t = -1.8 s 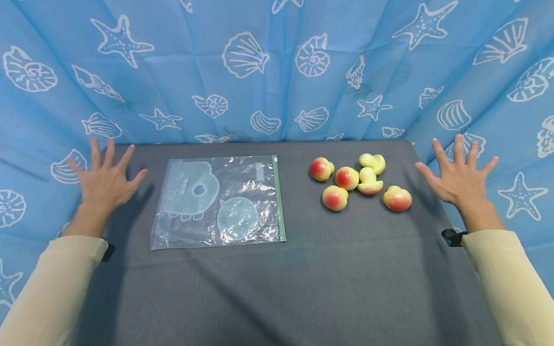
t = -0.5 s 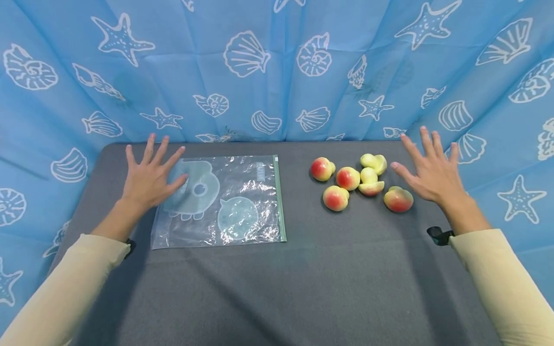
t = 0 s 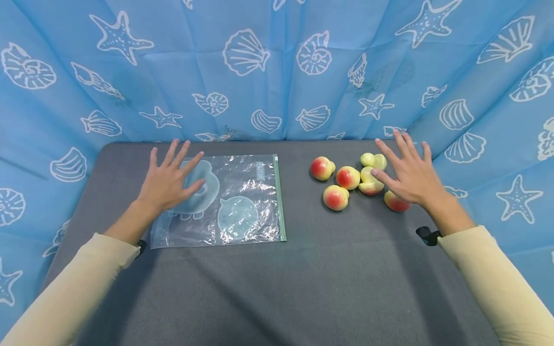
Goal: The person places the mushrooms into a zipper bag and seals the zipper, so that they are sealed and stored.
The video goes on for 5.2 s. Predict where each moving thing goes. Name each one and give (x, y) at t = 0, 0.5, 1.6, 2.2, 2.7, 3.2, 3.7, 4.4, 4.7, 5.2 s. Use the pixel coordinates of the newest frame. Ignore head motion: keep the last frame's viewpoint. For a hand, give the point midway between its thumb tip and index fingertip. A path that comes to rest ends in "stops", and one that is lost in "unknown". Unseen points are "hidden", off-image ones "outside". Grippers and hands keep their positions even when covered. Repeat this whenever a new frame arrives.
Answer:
left hand: (207, 168) (227, 177) (258, 198) (267, 201) (276, 202) (280, 201) unknown
right hand: (381, 155) (357, 169) (319, 196) (310, 201) (303, 205) (296, 213) (293, 216) (291, 220) stops

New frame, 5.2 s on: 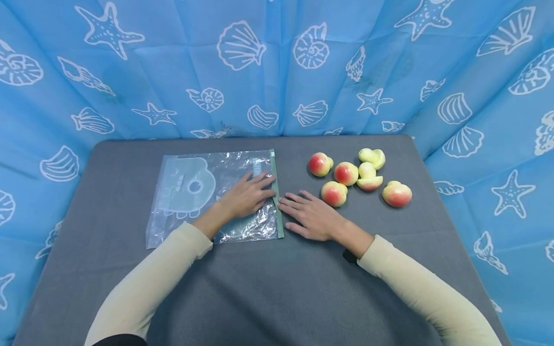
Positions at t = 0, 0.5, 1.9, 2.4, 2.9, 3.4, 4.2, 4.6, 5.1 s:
left hand: (278, 197) (276, 200) (272, 202) (270, 205) (268, 206) (268, 204) (265, 206) (263, 201) (262, 200)
right hand: (287, 216) (285, 215) (281, 205) (283, 210) unknown

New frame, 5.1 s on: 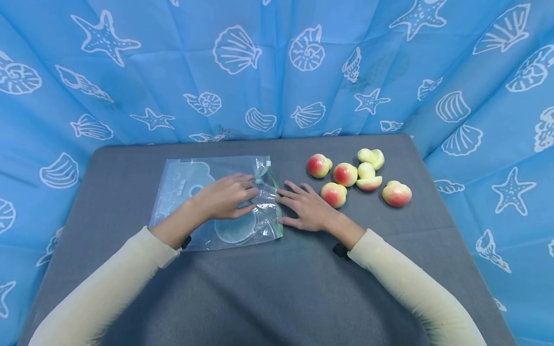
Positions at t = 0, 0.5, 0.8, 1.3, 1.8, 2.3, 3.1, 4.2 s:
left hand: (261, 203) (261, 203) (262, 202) (260, 206) (249, 210) (248, 212) (250, 206) (251, 201)
right hand: (283, 210) (283, 209) (282, 208) (284, 210) (285, 210) (285, 210) (284, 214) (307, 200)

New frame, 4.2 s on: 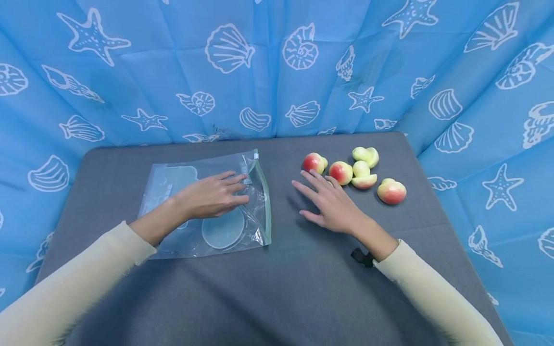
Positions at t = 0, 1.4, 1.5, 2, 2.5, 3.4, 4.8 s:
red and yellow toy mushroom: (328, 193) (328, 193) (328, 193) (328, 193) (329, 192) (328, 195) (291, 197)
right hand: (303, 200) (342, 190) (342, 190) (339, 190) (337, 191) (335, 193) (298, 197)

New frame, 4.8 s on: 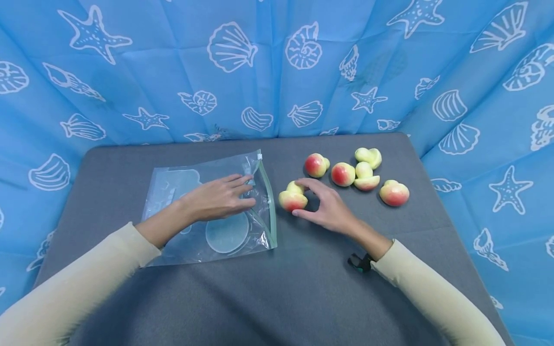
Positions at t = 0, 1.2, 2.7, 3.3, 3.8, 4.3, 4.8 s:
red and yellow toy mushroom: (293, 198) (271, 203) (263, 200) (257, 195) (253, 196) (251, 196) (249, 197)
right hand: (300, 198) (277, 205) (273, 198) (267, 196) (263, 197) (260, 198) (265, 200)

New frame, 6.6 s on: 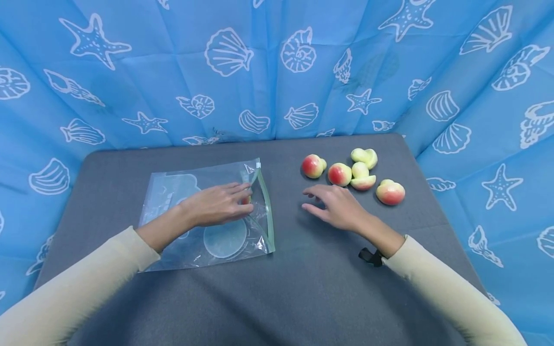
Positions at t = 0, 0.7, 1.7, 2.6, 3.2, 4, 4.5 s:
right hand: (309, 202) (350, 185) (399, 169) (397, 181) (396, 185) (395, 192) (397, 193)

